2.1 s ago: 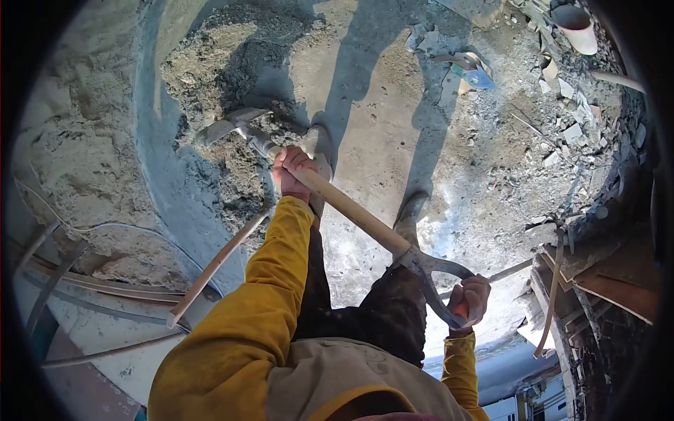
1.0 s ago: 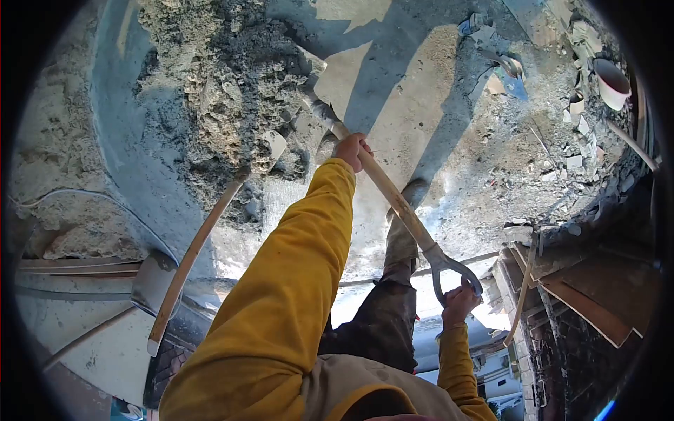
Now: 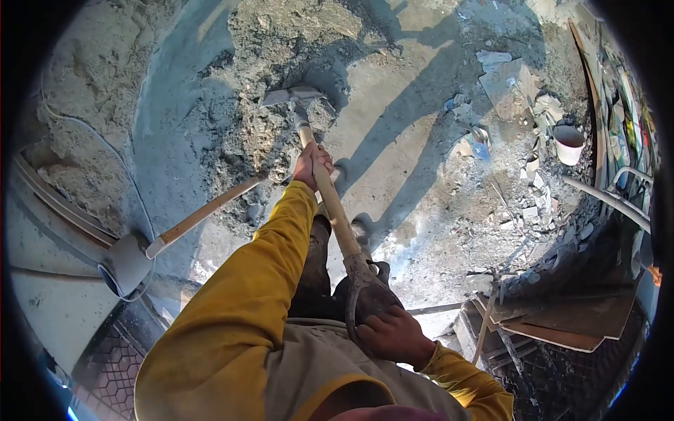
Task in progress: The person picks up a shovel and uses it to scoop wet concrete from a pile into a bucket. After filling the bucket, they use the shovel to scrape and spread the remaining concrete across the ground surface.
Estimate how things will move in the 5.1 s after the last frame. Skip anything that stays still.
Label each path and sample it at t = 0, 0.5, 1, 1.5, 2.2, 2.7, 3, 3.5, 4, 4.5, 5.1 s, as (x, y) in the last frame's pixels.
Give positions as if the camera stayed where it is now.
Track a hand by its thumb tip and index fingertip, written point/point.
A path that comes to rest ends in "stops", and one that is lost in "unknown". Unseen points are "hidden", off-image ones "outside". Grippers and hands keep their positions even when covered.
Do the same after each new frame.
wooden shovel with D-grip: (321, 177) (293, 399) (246, 374) (257, 367) (264, 344) (323, 183) (338, 163) (333, 192) (337, 183) (406, 168) (394, 161)
wooden-handled hoe: (209, 208) (209, 208) (209, 208) (209, 208) (209, 208) (216, 198) (197, 182) (221, 187) (270, 183) (288, 158) (261, 147)
left hand: (311, 144)/(319, 152) (300, 346)/(293, 333) (295, 368)/(285, 354) (267, 356)/(262, 346) (210, 297)/(220, 290) (187, 201)/(208, 193) (173, 178)/(184, 174) (227, 249)/(217, 229) (262, 238)/(252, 223) (287, 171)/(282, 171) (244, 182)/(245, 174)
right hand: (368, 337)/(367, 332) (333, 416)/(334, 413) (281, 389)/(279, 384) (287, 386)/(293, 384) (297, 375)/(306, 366) (451, 247)/(473, 185) (475, 219)/(479, 170) (463, 261)/(466, 219) (450, 285)/(500, 238) (561, 331)/(599, 294) (547, 306)/(599, 264)

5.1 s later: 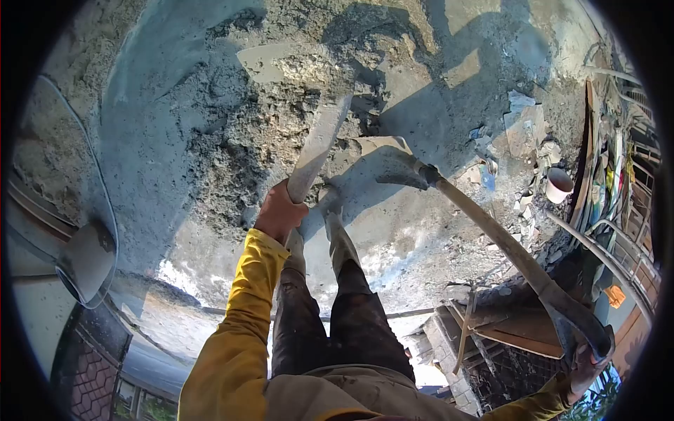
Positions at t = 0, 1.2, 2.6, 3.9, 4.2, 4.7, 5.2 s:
wooden shovel with D-grip: (482, 219) (454, 278) outside outside outside outside outside
wooden-handled hoe: (314, 156) (214, 300) (151, 308) stops
left hand: (304, 210)/(298, 195) (212, 328)/(206, 324) (295, 380)/(293, 375) (245, 398)/(242, 392) (262, 380)/(258, 374) (242, 414)/(240, 405) outside
right hand: (586, 348)/(608, 328) (542, 380)/(551, 373) outside outside (272, 419)/(274, 420) outside outside

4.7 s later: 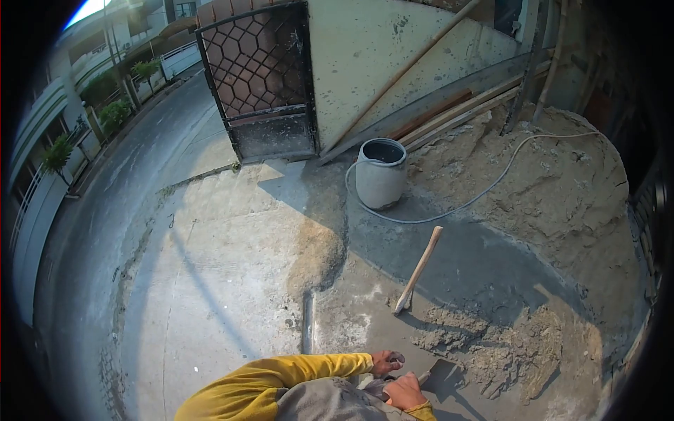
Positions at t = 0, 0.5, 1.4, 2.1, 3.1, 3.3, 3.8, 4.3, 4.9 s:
wooden shovel with D-grip: (413, 384) (425, 370) (419, 366) (363, 371) (466, 337) (470, 349) (447, 351) (375, 374) (461, 367)
left hand: (396, 364)/(398, 361) (415, 349)/(419, 363) (387, 342)/(388, 360) (258, 383)/(264, 394) (430, 349)/(420, 354) (426, 380)/(422, 374) (375, 370)/(370, 380) (315, 379)/(320, 394) (394, 380)/(393, 390)
right hand: (387, 399)/(391, 393) (430, 352)/(430, 350) (415, 364)/(413, 368) (373, 353)/(373, 358) (481, 331)/(481, 335) (488, 340)/(487, 342) (460, 341)/(458, 343) (377, 364)/(377, 368) (470, 353)/(470, 356)

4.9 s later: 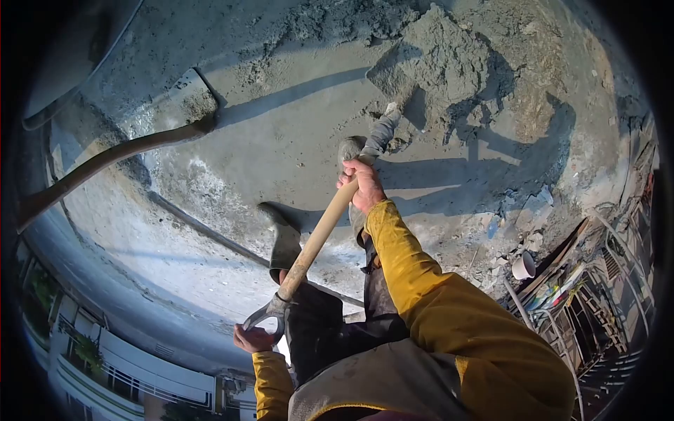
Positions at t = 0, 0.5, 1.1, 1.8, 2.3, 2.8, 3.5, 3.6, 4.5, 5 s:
wooden shovel with D-grip: (342, 200) (390, 203) (250, 216) (219, 121) (269, 101) (319, 244) (286, 269) (318, 246) (415, 260) (411, 295)
left hand: (236, 326)/(247, 330) (298, 341)/(291, 334) (202, 343)/(218, 347) (129, 258)/(142, 270) (148, 282)/(152, 280) (210, 340)/(201, 339) (220, 380)/(236, 385) (237, 358)/(253, 364) (303, 335)/(316, 335) (307, 392)/(312, 405)
right hand: (346, 162)/(352, 166) (433, 133)/(429, 145) (252, 169)/(261, 172) (235, 90)/(241, 91) (356, 35)/(363, 51) (381, 181)/(382, 194) (279, 251)/(284, 253) (310, 225)/(316, 227) (431, 220)/(436, 223) (423, 232)/(427, 236)

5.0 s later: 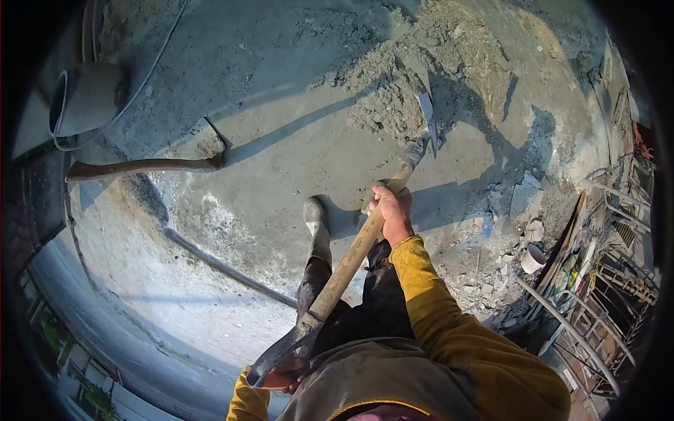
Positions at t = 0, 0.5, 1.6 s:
wooden shovel with D-grip: (374, 223) (350, 267) (396, 311)
left hand: (298, 344)/(306, 365) (273, 383)/(271, 396) (309, 417)/(306, 411)
right hand: (375, 179)/(381, 184) (363, 219)/(368, 225) (391, 317)/(394, 313)

